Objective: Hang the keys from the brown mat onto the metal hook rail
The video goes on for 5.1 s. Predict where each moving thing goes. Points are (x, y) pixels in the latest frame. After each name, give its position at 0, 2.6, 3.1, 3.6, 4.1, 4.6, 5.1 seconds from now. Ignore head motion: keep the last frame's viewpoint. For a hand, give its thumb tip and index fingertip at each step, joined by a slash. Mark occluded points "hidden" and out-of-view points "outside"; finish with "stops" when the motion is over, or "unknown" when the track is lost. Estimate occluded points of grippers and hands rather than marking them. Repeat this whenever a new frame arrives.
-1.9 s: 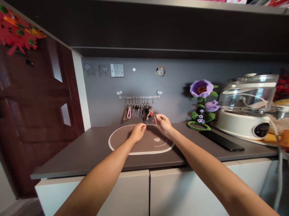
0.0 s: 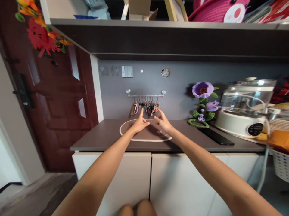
keys with pink loop strap: (136, 108) (143, 102) (140, 108) (132, 125) (133, 125) (134, 124) (129, 125)
keys with large black fob: (150, 110) hidden (149, 110) (151, 126) (150, 126) (148, 125) (144, 123)
keys with red tag: (158, 106) hidden hidden (159, 120) (156, 125) stops
left hand: (149, 124)/(142, 109) (141, 96)/(143, 97) (139, 102)/(141, 103) (135, 117)/(134, 117) (133, 123)/(135, 120) (135, 125)/(137, 122) (136, 118)/(134, 115)

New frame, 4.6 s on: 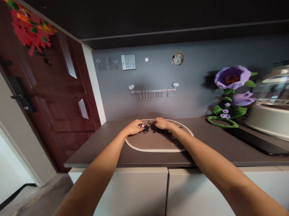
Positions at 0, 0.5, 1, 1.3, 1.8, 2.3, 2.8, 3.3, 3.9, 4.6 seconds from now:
keys with pink loop strap: (141, 127) (135, 128) (135, 128) (135, 128) (135, 128) (135, 128) (136, 128) (135, 122) (134, 117) (133, 115)
left hand: (142, 129)/(144, 124) (143, 119)/(141, 117) (129, 110)/(129, 126) (127, 115)/(128, 131) (137, 111)/(135, 115) (136, 120)/(136, 122) (137, 127)/(137, 128) (136, 120)/(137, 120) (134, 113)/(133, 113) (131, 112)/(131, 111)
right hand: (156, 125)/(151, 125) (155, 123)/(153, 122) (167, 108)/(169, 124) (169, 113)/(170, 129) (146, 113)/(146, 116) (146, 119)/(143, 118) (145, 121)/(142, 121) (144, 122)/(142, 122) (143, 119)/(140, 118) (141, 117)/(139, 117)

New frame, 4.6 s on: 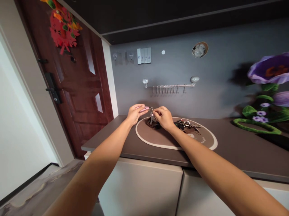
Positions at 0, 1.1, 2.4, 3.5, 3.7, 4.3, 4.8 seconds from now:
keys with pink loop strap: (146, 110) (149, 112) (148, 97) (150, 102) stops
left hand: (145, 106)/(145, 106) (145, 107)/(147, 118) (145, 109)/(145, 114) (145, 111)/(145, 116) (146, 112)/(146, 116) (151, 118)/(150, 119) (149, 119)/(149, 120)
right hand: (154, 112)/(152, 112) (157, 108)/(157, 108) (155, 90)/(155, 92) (156, 96)/(156, 97) (155, 99)/(156, 100) (158, 118)/(156, 116) (157, 119)/(155, 118)

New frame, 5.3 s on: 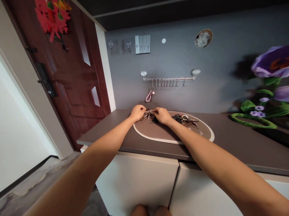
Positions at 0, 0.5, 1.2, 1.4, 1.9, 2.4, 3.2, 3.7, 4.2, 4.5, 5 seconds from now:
keys with brown fob: (147, 114) (147, 110) (147, 111) (146, 112) (144, 110) (144, 111) (146, 117) (146, 115) (153, 102) (154, 95) (153, 96)
left hand: (145, 109)/(146, 111) (145, 104)/(146, 106) (148, 105)/(149, 106) (148, 105)/(148, 107) (143, 105)/(144, 103) (144, 109)/(146, 107) (154, 109)/(153, 109) (152, 104)/(151, 105) (147, 104)/(148, 107) (147, 107)/(148, 109) (146, 109)/(148, 110)
right hand: (154, 113)/(152, 112) (154, 109)/(151, 107) (153, 109)/(152, 109) (153, 108)/(152, 109) (154, 107)/(152, 109) (155, 104)/(153, 107) (154, 104)/(153, 104) (153, 104)/(153, 106) (158, 90)/(158, 94) (159, 84)/(159, 87) (158, 84)/(159, 87)

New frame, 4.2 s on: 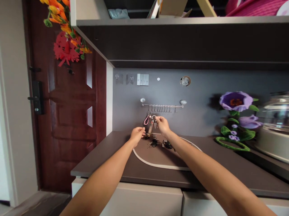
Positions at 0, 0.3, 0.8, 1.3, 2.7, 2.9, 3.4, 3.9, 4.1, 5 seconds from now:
keys with brown fob: (151, 126) (151, 119) (150, 119) (150, 121) stops
left hand: (145, 128)/(146, 130) (144, 131)/(145, 132) (144, 132)/(145, 133) (142, 131)/(143, 133) (146, 139)/(147, 137) (146, 138)/(147, 138) (145, 135)/(145, 138) (145, 130)/(145, 133) stops
right hand: (155, 116)/(155, 119) (155, 110)/(155, 112) (154, 110)/(154, 112) (155, 113)/(154, 114) (153, 137)/(150, 137) (152, 137)/(150, 137) (152, 137)/(150, 137) (149, 135)/(149, 135) (149, 134)/(148, 133) (151, 130)/(150, 131)

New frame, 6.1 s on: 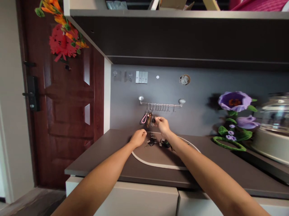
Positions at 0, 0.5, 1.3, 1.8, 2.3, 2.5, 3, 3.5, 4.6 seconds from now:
small black-headed key set: (154, 121) (153, 112) (152, 115) stops
left hand: (145, 134)/(147, 136) (146, 133)/(147, 137) (145, 134)/(147, 137) (144, 136)/(146, 137) (149, 136)/(149, 136) (151, 137)/(151, 137) (153, 138)/(152, 139) (151, 136)/(151, 137) (151, 129)/(151, 130)
right hand: (155, 117)/(155, 119) (155, 109)/(156, 110) (155, 113)/(154, 113) (156, 118)/(157, 117) (157, 129)/(156, 128) (159, 134)/(157, 132) (157, 137)/(155, 136) (157, 138)/(154, 137) (154, 131)/(153, 133)

